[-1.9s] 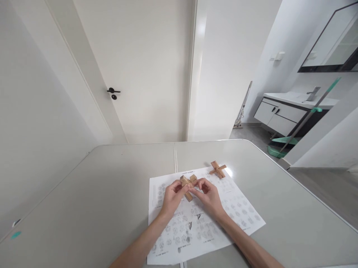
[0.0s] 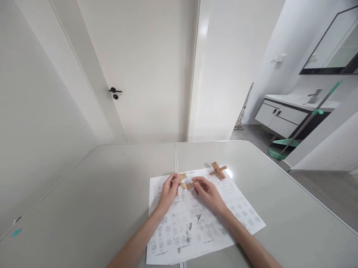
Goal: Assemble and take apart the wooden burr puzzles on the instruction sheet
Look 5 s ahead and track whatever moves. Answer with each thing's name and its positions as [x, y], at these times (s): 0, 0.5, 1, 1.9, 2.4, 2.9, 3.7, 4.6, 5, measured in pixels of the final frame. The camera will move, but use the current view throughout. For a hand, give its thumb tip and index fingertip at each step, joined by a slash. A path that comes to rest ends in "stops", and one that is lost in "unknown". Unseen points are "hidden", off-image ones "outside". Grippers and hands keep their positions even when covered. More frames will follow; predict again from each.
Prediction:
light wooden block burr puzzle: [181, 181] [184, 184] [186, 185] [187, 186] [188, 186] [188, 187] [189, 190] [205, 174] [207, 173]
left hand: [180, 176]/[182, 180] [183, 179]/[183, 178] [193, 197]/[190, 177] [194, 198]/[191, 177] [195, 198]/[192, 179] [195, 199]/[193, 180] [195, 201]/[194, 181] [188, 190]/[189, 183] [188, 190]/[190, 185]
right hand: [195, 183]/[193, 182] [193, 188]/[189, 182] [195, 187]/[191, 182] [193, 189]/[190, 184] [195, 185]/[191, 183] [195, 185]/[194, 187] [195, 184]/[195, 194] [206, 175]/[206, 176] [207, 175]/[208, 176]

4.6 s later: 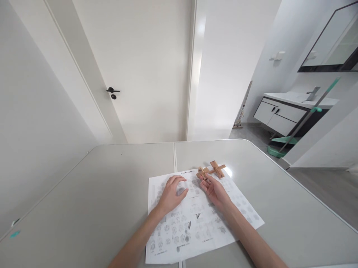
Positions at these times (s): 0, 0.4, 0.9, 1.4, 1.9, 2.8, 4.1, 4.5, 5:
left hand: [186, 190]/[188, 182] [186, 189]/[188, 184] [186, 189]/[189, 186] [186, 192]/[191, 189] stops
right hand: [204, 174]/[205, 175] [206, 173]/[207, 175] [198, 178]/[202, 184] [192, 183]/[200, 189] stops

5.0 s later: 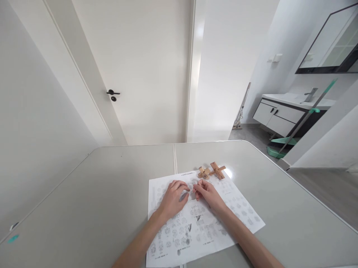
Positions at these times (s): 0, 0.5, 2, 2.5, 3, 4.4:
brown wooden cross puzzle, main notched plank: [218, 170] [218, 170] [217, 170] [203, 167] [185, 182] [186, 187]
left hand: [187, 194]/[191, 193] [187, 194]/[191, 193] [187, 194]/[191, 193] [188, 191]/[190, 189] [181, 188]/[186, 174] [192, 197]/[186, 175]
right hand: [194, 184]/[201, 190] [198, 178]/[201, 188] [215, 171]/[215, 177] [202, 178]/[202, 189] [190, 192]/[194, 203] [191, 192]/[195, 203]

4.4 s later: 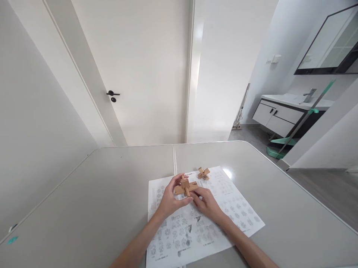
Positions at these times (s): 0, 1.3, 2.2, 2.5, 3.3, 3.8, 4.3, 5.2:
left hand: [192, 198]/[186, 175] [195, 203]/[186, 178] [191, 195]/[185, 175] [191, 197]/[186, 177] [186, 190]/[185, 178] [185, 188]/[184, 177] [182, 185]/[183, 178] [182, 189]/[183, 176]
right hand: [191, 192]/[195, 203] [191, 194]/[189, 200] [195, 186]/[191, 189] [195, 185]/[191, 187] [196, 184]/[192, 185] [196, 185]/[192, 185] [193, 187]/[189, 188] [193, 187]/[190, 189]

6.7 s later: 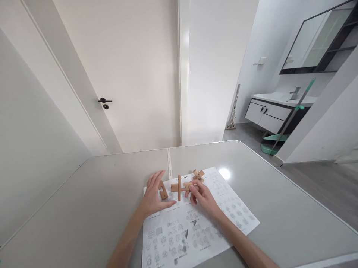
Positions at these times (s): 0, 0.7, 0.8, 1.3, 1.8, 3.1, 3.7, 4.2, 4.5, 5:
light wooden block burr puzzle: [198, 175] [198, 175] [198, 175] [198, 175] [198, 175] [198, 175] [196, 174] [179, 191] [179, 194] [180, 201]
brown wooden cross puzzle, main notched plank: [182, 188] [177, 194] [180, 187] [172, 182] [163, 184] [157, 187] stops
brown notched wooden plank: [163, 190] [163, 190] [163, 190] [163, 190] [163, 190] [153, 193] stops
brown slotted wooden plank: [180, 188] [167, 198] [159, 197] [151, 193] [152, 194] [148, 197] [146, 196] stops
left hand: [173, 201]/[166, 172] [173, 211]/[171, 187] [166, 208]/[163, 185] [158, 202]/[153, 185] [162, 201]/[155, 186] [162, 200]/[165, 192] [161, 197]/[164, 195] [184, 199]/[179, 181] [184, 203]/[178, 181] [185, 213]/[184, 188]
right hand: [192, 185]/[189, 189] [189, 189]/[190, 196] [192, 184]/[193, 190] [180, 181]/[180, 183] [171, 186]/[174, 190] [201, 183]/[201, 185] [200, 179]/[199, 178] [187, 189]/[185, 191] [186, 193]/[186, 196] [186, 208]/[185, 214]

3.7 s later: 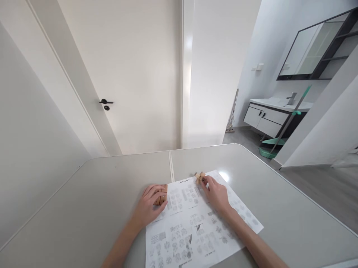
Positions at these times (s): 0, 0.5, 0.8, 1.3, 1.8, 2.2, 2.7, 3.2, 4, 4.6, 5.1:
light wooden block burr puzzle: [200, 177] [183, 194] [184, 197] [185, 204] [185, 204] [184, 203] [183, 199] [186, 202] [193, 220] [201, 255] [207, 256]
left hand: [165, 200]/[168, 198] [189, 202]/[183, 184] [189, 206]/[182, 183] [191, 217]/[188, 190] [192, 218]/[187, 191] [192, 215]/[187, 193] [189, 208]/[185, 190] [196, 214]/[189, 192] [204, 244]/[205, 207] outside/[237, 253] outside/[238, 255]
right hand: [203, 182]/[203, 181] [192, 192]/[189, 194] [191, 196]/[190, 199] [192, 212]/[190, 218] [189, 210]/[191, 215] [188, 207]/[191, 213] [188, 203]/[186, 209] [191, 199]/[195, 213] [198, 213]/[205, 229] [211, 249]/[203, 259] unknown

